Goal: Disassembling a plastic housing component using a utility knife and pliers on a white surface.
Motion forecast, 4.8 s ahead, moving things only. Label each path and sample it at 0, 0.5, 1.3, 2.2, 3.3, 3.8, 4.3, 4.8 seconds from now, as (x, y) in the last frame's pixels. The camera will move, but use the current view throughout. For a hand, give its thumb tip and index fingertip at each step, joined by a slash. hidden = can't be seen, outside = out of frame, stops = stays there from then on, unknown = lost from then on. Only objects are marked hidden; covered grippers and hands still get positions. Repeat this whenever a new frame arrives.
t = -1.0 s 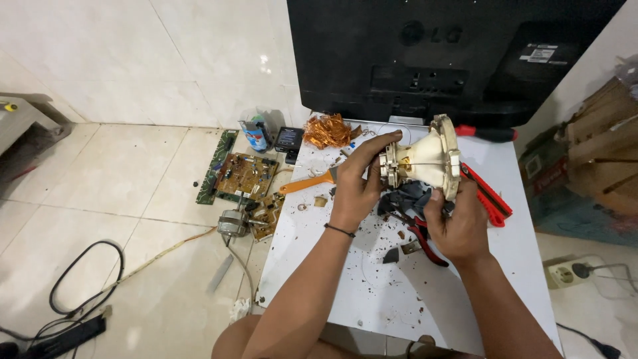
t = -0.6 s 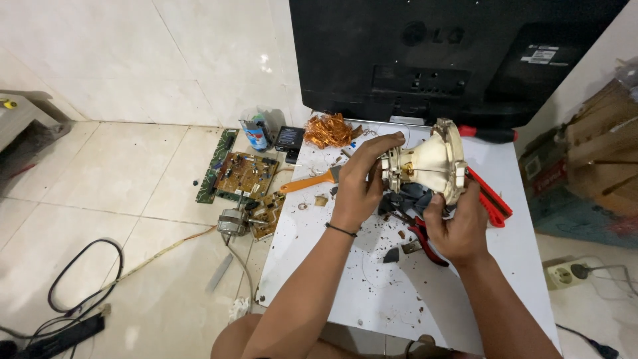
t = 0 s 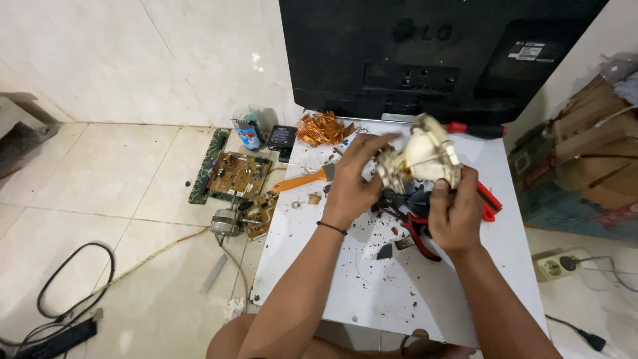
cream cone-shaped plastic housing: (422, 158) (437, 170) (441, 245) (414, 213) (404, 222) (373, 199) (368, 219) (369, 221)
red utility knife: (486, 198) (486, 198) (486, 198) (486, 198) (486, 198) (486, 198) (467, 180) (427, 201)
left hand: (379, 163)/(397, 134) (413, 188)/(410, 138) (436, 228)/(422, 255) (407, 173)/(409, 183) (400, 186)/(398, 193) (365, 163)/(369, 175) (381, 178)/(376, 188) (380, 180)/(379, 186)
right hand: (439, 183)/(445, 173) (470, 172)/(457, 167) (439, 170)/(426, 200) (435, 176)/(422, 193) (415, 194)/(419, 203) (458, 179)/(461, 166) (464, 189)/(477, 177) (415, 196)/(414, 178)

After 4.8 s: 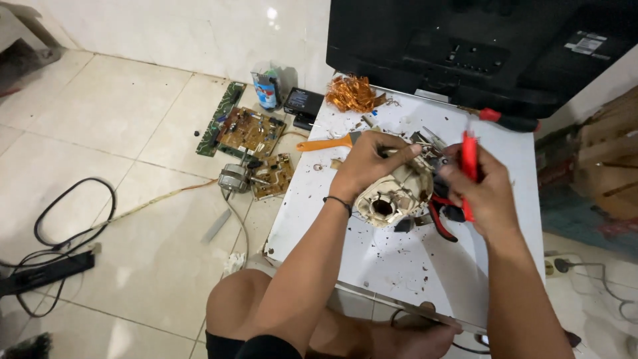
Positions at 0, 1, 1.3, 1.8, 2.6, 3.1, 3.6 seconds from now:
cream cone-shaped plastic housing: (397, 189) (402, 147) (407, 171) (403, 197) (398, 201) (400, 199) (397, 203)
red utility knife: (469, 175) (452, 174) (476, 193) (447, 233) (422, 239) (415, 235) hidden
left hand: (417, 149)/(411, 157) (416, 141)/(385, 109) (430, 167)/(412, 139) (432, 177)/(422, 174) (428, 171)/(413, 178) (421, 168)/(413, 176) (404, 159)/(411, 178)
right hand: (446, 171)/(447, 154) (454, 151)/(443, 151) (470, 178)/(467, 178) (447, 249)/(444, 229) (426, 255)/(425, 228) (418, 252)/(421, 225) (425, 250)/(423, 229)

